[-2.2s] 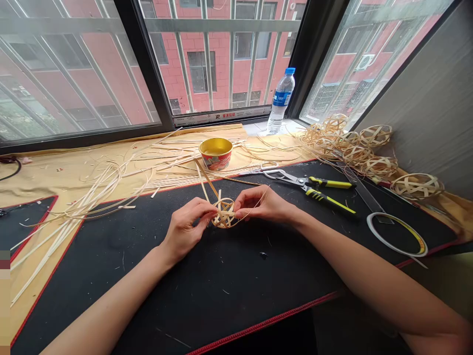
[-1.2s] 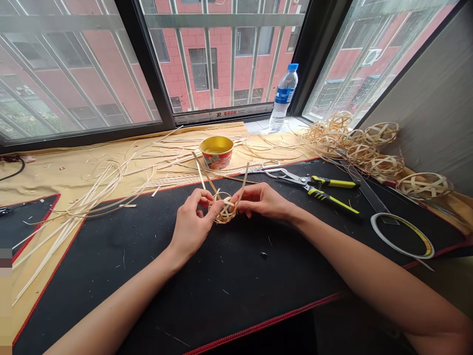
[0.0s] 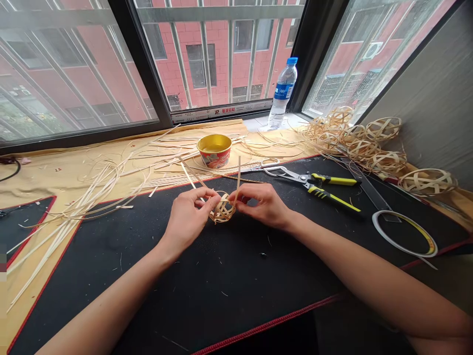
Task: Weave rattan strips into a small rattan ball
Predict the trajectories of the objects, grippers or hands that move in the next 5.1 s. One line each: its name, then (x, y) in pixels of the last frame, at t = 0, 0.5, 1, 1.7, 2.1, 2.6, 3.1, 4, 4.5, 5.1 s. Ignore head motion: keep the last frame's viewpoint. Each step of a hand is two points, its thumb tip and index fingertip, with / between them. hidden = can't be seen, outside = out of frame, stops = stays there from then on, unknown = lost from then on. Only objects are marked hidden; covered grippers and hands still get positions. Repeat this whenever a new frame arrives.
left hand: (224, 197)/(220, 201) (210, 202)/(217, 198) (203, 201)/(210, 197) (204, 202)/(211, 198) (204, 204)/(215, 192) (203, 209)/(222, 197) (202, 212)/(226, 200) (213, 206)/(216, 205) (221, 207)/(218, 209) (221, 206)/(218, 209)
right hand: (235, 204)/(230, 206) (233, 200)/(228, 200) (232, 209)/(227, 198) (228, 211)/(226, 207) (231, 208)/(225, 204) (230, 205)/(230, 207) (231, 207)/(235, 210) (234, 213)/(240, 210) (234, 214)/(238, 212) (234, 215)/(234, 204)

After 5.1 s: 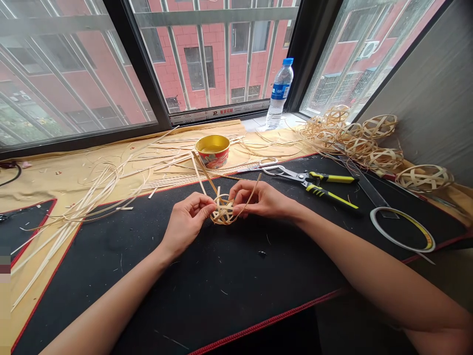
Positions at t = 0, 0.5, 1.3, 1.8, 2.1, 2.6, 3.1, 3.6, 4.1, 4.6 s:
left hand: (220, 205)/(216, 209) (218, 206)/(216, 210) (212, 205)/(214, 208) (209, 203)/(210, 206) (213, 207)/(214, 209) (217, 214)/(221, 214) (214, 203)/(215, 197) (214, 201)/(209, 209) (217, 206)/(215, 210) (224, 209)/(218, 220)
right hand: (232, 214)/(233, 203) (232, 213)/(233, 206) (233, 200)/(228, 195) (227, 214)/(230, 206) (228, 220)/(231, 209) (238, 213)/(238, 206) (230, 200)/(229, 197) (235, 201)/(236, 196) (234, 205)/(236, 199) (235, 206)/(233, 206)

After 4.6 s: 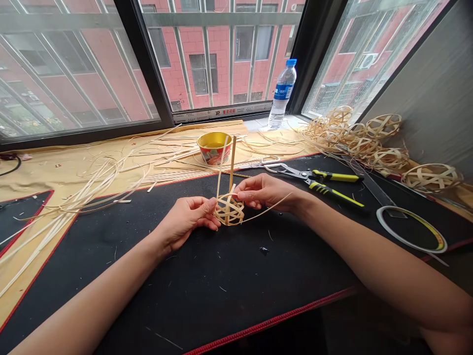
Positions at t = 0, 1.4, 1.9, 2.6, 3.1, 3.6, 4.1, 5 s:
small woven rattan ball with loose strip ends: (229, 209) (230, 212) (232, 211) (232, 210) (228, 200) (224, 198) (229, 198) (227, 192)
left hand: (225, 200)/(218, 213) (227, 204)/(219, 218) (230, 205)/(223, 216) (230, 207)/(224, 215) (221, 198)/(220, 212) (213, 199)/(219, 210) (215, 197)/(216, 205) (215, 201)/(212, 201)
right hand: (236, 198)/(234, 200) (232, 197)/(242, 205) (233, 198)/(238, 208) (230, 197)/(232, 208) (236, 190)/(230, 195) (236, 199)/(225, 191) (235, 191)/(233, 193) (236, 186)/(236, 191)

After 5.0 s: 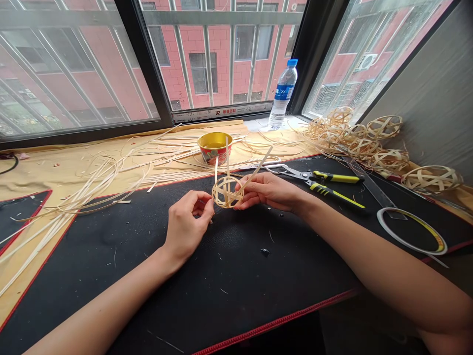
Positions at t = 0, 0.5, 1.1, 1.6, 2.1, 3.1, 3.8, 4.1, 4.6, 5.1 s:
left hand: (216, 202)/(213, 202) (209, 205)/(207, 213) (215, 202)/(210, 208) (216, 207)/(212, 210) (217, 207)/(212, 212) (218, 206)/(213, 220) (215, 205)/(212, 217) (213, 206)/(213, 218) (211, 207)/(213, 216) (217, 209)/(214, 196)
right hand: (237, 187)/(236, 192) (237, 193)/(237, 201) (232, 197)/(234, 181) (230, 211)/(226, 177) (231, 211)/(227, 180) (233, 220)/(231, 184) (233, 214)/(227, 173) (232, 213)/(224, 173) (231, 211)/(223, 172) (235, 193)/(224, 181)

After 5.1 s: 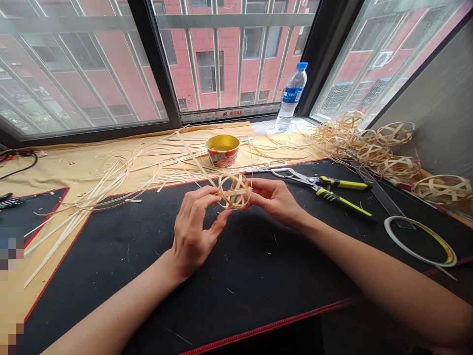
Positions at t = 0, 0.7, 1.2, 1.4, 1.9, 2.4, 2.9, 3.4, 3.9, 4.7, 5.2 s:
small woven rattan ball with loose strip ends: (235, 191) (238, 196) (237, 205) (238, 204) (237, 208) stops
left hand: (225, 212)/(223, 200) (217, 206)/(244, 185) (224, 206)/(247, 188) (220, 202)/(243, 178) (226, 207)/(246, 179) (229, 205)/(243, 177) (233, 202)/(242, 173) (235, 205)/(243, 174) (234, 206)/(247, 178) (229, 206)/(241, 174) (232, 204)/(242, 170)
right hand: (243, 197)/(232, 184) (240, 196)/(234, 189) (238, 200)/(231, 195) (239, 201)/(234, 194) (236, 203)/(234, 200) (235, 207)/(236, 202) (236, 207)/(237, 202) (237, 208)/(238, 202) (238, 208)/(239, 202) (238, 210)/(241, 205) (238, 205)/(239, 203)

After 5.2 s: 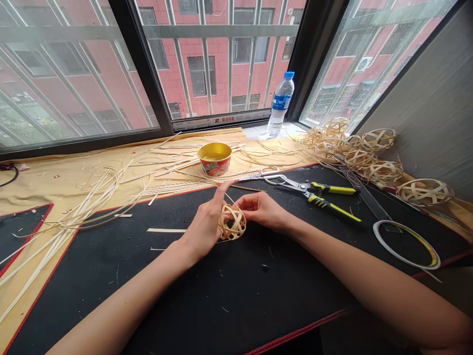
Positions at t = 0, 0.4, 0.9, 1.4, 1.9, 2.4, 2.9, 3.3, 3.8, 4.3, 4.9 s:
left hand: (226, 216)/(235, 182) (230, 214)/(233, 183) (231, 215)/(231, 180) (233, 215)/(232, 176) (235, 219)/(230, 176) (238, 220)/(233, 180) (236, 219)/(231, 179) (232, 216)/(237, 184) (225, 216)/(233, 180) (213, 215)/(236, 181) (216, 200)/(218, 182)
right hand: (232, 219)/(233, 215) (231, 220)/(235, 215) (232, 215)/(235, 215) (234, 213)/(232, 216) (238, 217)/(234, 220) (238, 221)/(235, 223) (239, 223)/(240, 220) (235, 222)/(238, 217) (233, 222)/(237, 214) (233, 217)/(236, 213) (238, 211)/(234, 209)

